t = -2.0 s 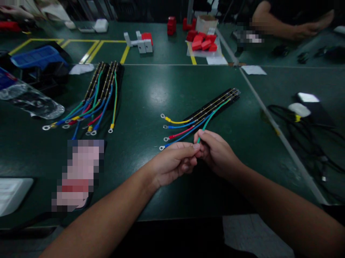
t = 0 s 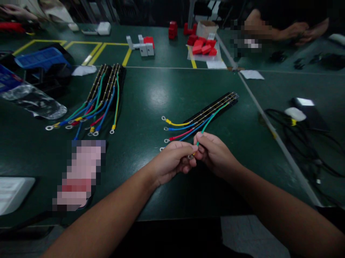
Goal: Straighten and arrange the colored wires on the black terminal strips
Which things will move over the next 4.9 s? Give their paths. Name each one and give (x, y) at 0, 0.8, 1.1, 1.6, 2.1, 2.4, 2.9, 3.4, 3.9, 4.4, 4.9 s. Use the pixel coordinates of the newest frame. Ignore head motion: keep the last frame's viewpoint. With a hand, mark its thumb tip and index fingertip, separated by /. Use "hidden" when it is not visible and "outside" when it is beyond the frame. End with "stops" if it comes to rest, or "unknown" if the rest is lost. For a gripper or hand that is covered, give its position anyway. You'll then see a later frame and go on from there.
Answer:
left hand: (199, 148)/(202, 156) (198, 144)/(196, 156) (196, 147)/(190, 155) (196, 154)/(190, 156) (195, 154)/(192, 156) stops

